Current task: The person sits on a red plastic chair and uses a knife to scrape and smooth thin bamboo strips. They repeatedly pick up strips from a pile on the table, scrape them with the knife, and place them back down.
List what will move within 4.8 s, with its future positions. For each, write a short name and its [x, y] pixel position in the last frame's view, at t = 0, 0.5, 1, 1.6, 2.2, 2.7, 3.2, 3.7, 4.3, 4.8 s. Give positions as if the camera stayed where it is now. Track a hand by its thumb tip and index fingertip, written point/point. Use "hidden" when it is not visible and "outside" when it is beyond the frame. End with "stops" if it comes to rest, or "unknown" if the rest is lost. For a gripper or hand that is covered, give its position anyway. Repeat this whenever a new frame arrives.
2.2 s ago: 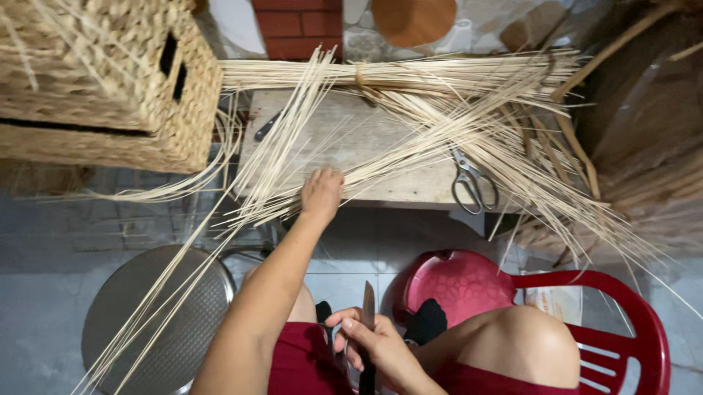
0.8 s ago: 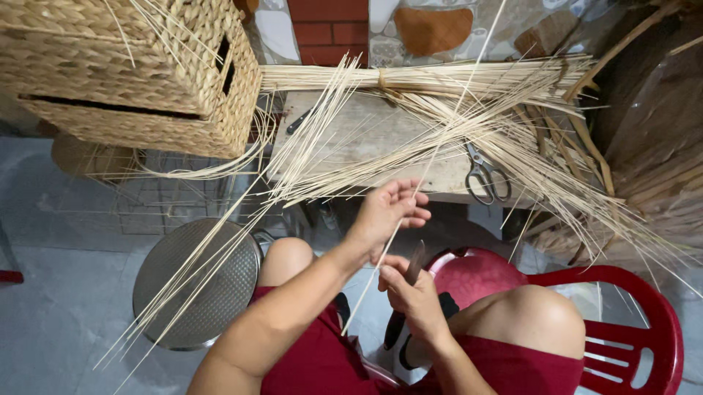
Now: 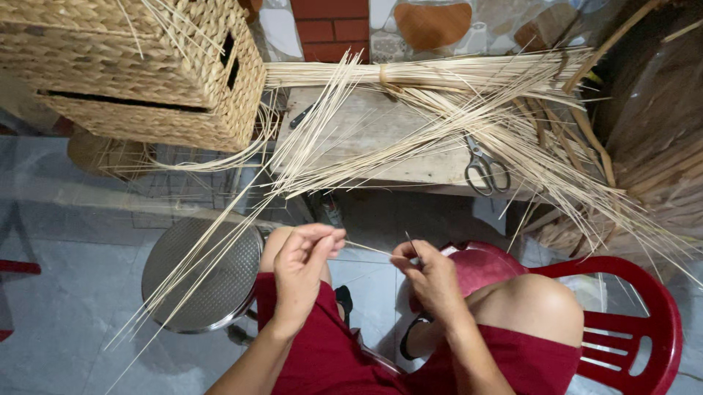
black-handled knife: [422, 274] [406, 277] hidden hidden [406, 286] [400, 288] [403, 286] [417, 279] [443, 262] [392, 290]
thin bamboo strip: [368, 248] [236, 304] [402, 244] [351, 259] [368, 267] [364, 275] [354, 289] [320, 317] [287, 321] [309, 310]
left hand: [333, 241]/[335, 231] [359, 274]/[359, 254] [345, 276]/[354, 273] [348, 264]/[358, 264] [363, 277]/[361, 268] [355, 284]/[359, 279] [348, 295]/[353, 290] [342, 299]/[348, 297] [319, 299]/[324, 299] [349, 281]/[352, 281]
right hand: [395, 257]/[398, 256] [384, 268]/[384, 258] [446, 237]/[448, 233] [395, 263]/[379, 238] [387, 268]/[385, 249] [381, 270]/[378, 258] [386, 266]/[383, 257] [405, 255]/[403, 244] [437, 235]/[434, 224] [376, 270]/[371, 257]

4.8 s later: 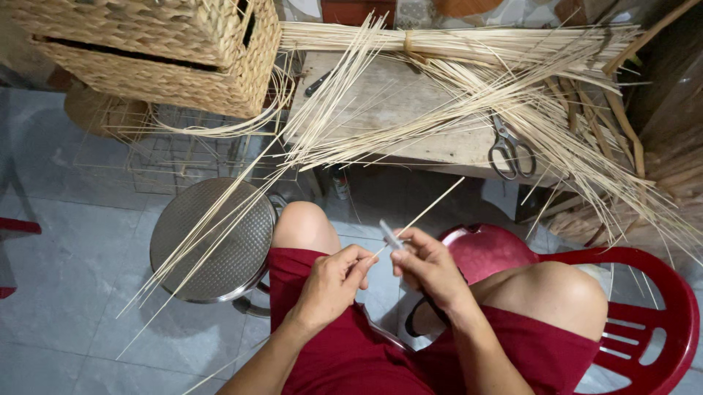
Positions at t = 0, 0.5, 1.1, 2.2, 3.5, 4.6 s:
black-handled knife: [414, 272] [469, 249] [440, 267] [424, 274] [437, 269] [434, 267]
thin bamboo strip: [327, 290] [324, 295] [389, 243] [447, 207] [464, 201] [468, 193]
left hand: [371, 262]/[373, 261] [360, 275]/[365, 278] [371, 260]/[376, 261] [380, 257]/[383, 259] [380, 263]/[384, 269] [374, 259]/[378, 266]
right hand: [398, 252]/[393, 237] [462, 220]/[462, 197] [423, 242]/[420, 221] [410, 248]/[403, 232] [423, 244]/[417, 230] [418, 243]/[413, 230]

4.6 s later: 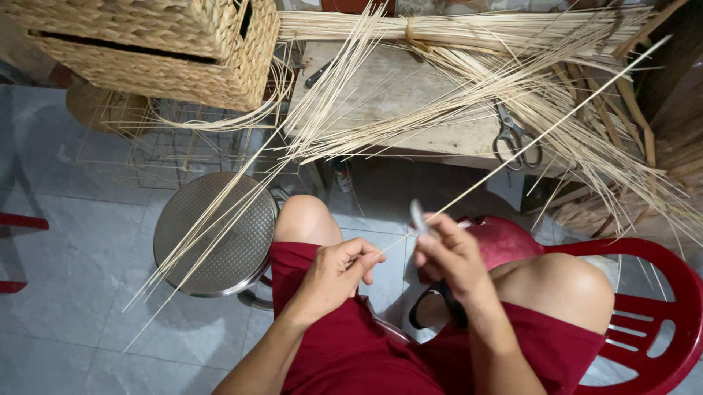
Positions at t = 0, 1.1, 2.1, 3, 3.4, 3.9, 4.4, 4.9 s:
black-handled knife: [437, 263] [447, 260] [422, 271] [437, 267] [450, 259] [444, 262] [433, 266] [418, 276]
thin bamboo strip: [472, 188] [464, 195] [498, 153] [491, 166] [499, 167] [498, 152] [472, 171] [433, 203]
left hand: [377, 256]/[380, 262] [376, 260]/[381, 261] [376, 257]/[383, 258] [362, 268]/[365, 272] [352, 276]/[354, 270] [352, 286]/[358, 232] [374, 263]/[383, 263] [376, 260]/[385, 258]
right hand: [421, 239]/[416, 225] [429, 233]/[424, 220] [403, 251]/[398, 229] [421, 240]/[416, 225] [436, 226]/[433, 215] [431, 228]/[428, 217] [418, 237]/[415, 224] [404, 246]/[400, 233]

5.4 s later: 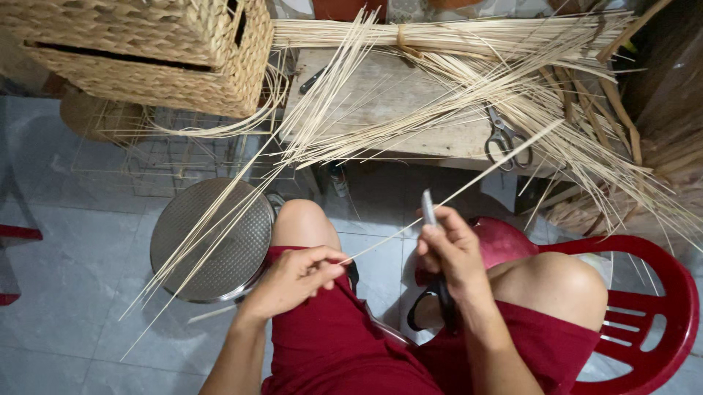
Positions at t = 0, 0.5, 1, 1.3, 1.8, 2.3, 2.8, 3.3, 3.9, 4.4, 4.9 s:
black-handled knife: [439, 260] [444, 257] [436, 259] [463, 253] [423, 272] [428, 272] [457, 253] [436, 268] [458, 256] [423, 272] [416, 274]
thin bamboo strip: [384, 241] [345, 261] [330, 276] [318, 282] [330, 271] [337, 269] [324, 283] [333, 279] [330, 283] [355, 262] [374, 255]
left hand: [339, 268]/[348, 264] [349, 262]/[356, 265] [365, 254]/[371, 258] [352, 263]/[358, 267] [355, 256]/[362, 261] [354, 252]/[365, 261] [352, 263]/[360, 275] [354, 258]/[367, 269] [350, 264]/[360, 279] [365, 258]/[377, 266] [371, 257]/[380, 265]
right hand: [425, 229]/[421, 218] [432, 226]/[428, 215] [425, 227]/[420, 216] [462, 216]/[458, 203] [409, 245]/[405, 216] [414, 243]/[407, 215] [449, 219]/[444, 202] [422, 240]/[416, 209] [453, 221]/[447, 209] [409, 248]/[400, 222] [401, 247]/[394, 235]

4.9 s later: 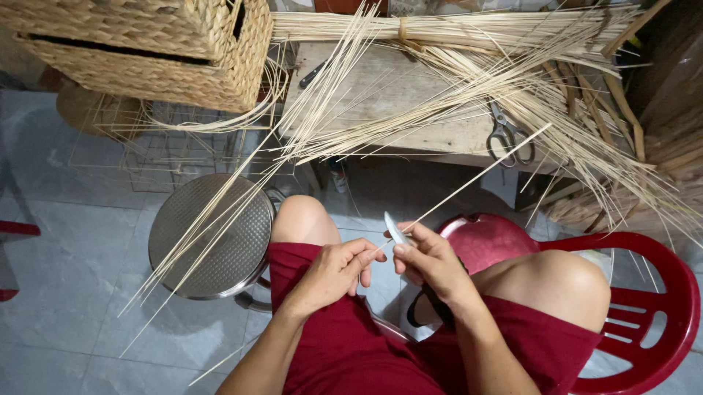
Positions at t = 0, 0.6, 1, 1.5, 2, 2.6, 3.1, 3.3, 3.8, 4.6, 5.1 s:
black-handled knife: [418, 270] [419, 270] [433, 261] [469, 246] [446, 255] [462, 250] [447, 255] [413, 269] [422, 267] [454, 249] [415, 268]
thin bamboo strip: [376, 251] [371, 249] [434, 210] [422, 225] [446, 203] [472, 195] [502, 171] [510, 145] [515, 149] [496, 176] [507, 140]
left hand: [372, 254]/[382, 262] [369, 251]/[378, 259] [367, 251]/[377, 258] [356, 256]/[366, 267] [370, 251]/[381, 256] [364, 252]/[374, 261] [364, 250]/[375, 255] [368, 249]/[379, 255] [368, 249]/[379, 256] [365, 252]/[376, 258] [371, 247]/[378, 253]
right hand: [403, 243]/[396, 231] [409, 243]/[399, 221] [420, 233]/[412, 217] [463, 212]/[455, 198] [429, 227]/[420, 215] [451, 217]/[443, 201] [428, 227]/[419, 212] [397, 245]/[389, 231] [408, 241]/[401, 222] [439, 221]/[434, 204] [395, 243]/[387, 225]

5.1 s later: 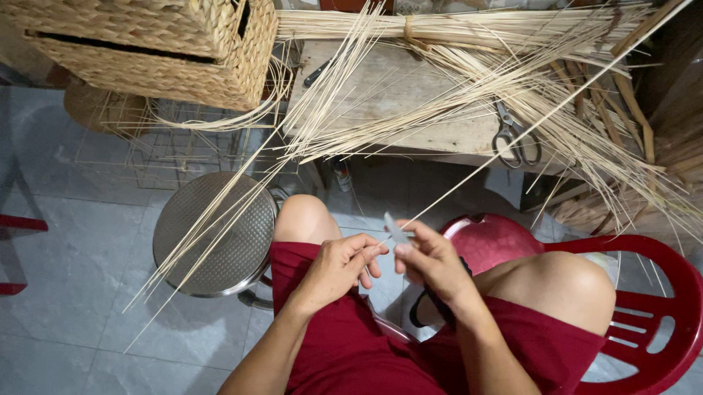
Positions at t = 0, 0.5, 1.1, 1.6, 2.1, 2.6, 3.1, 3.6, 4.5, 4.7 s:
black-handled knife: [420, 270] [416, 274] [428, 267] [443, 260] [459, 259] [486, 259] [581, 245] [568, 241] [533, 259] [541, 258]
thin bamboo strip: [516, 142] [474, 151] [498, 136] [519, 146] [528, 155] [543, 189] [531, 217] [135, 59] outside hidden
left hand: [376, 249]/[383, 255] [375, 251]/[384, 261] [370, 254]/[380, 268] [357, 265]/[361, 273] [365, 266]/[371, 267] [340, 276]/[345, 274] [292, 256]/[299, 252] [182, 145]/[190, 138] outside outside
right hand: [400, 245]/[392, 226] [392, 256]/[384, 233] [408, 242]/[401, 226] [427, 227]/[422, 214] [452, 219]/[448, 205] [494, 211]/[493, 195] [597, 212]/[610, 205] [585, 211]/[588, 204] [561, 220]/[560, 213] [573, 219]/[568, 214]

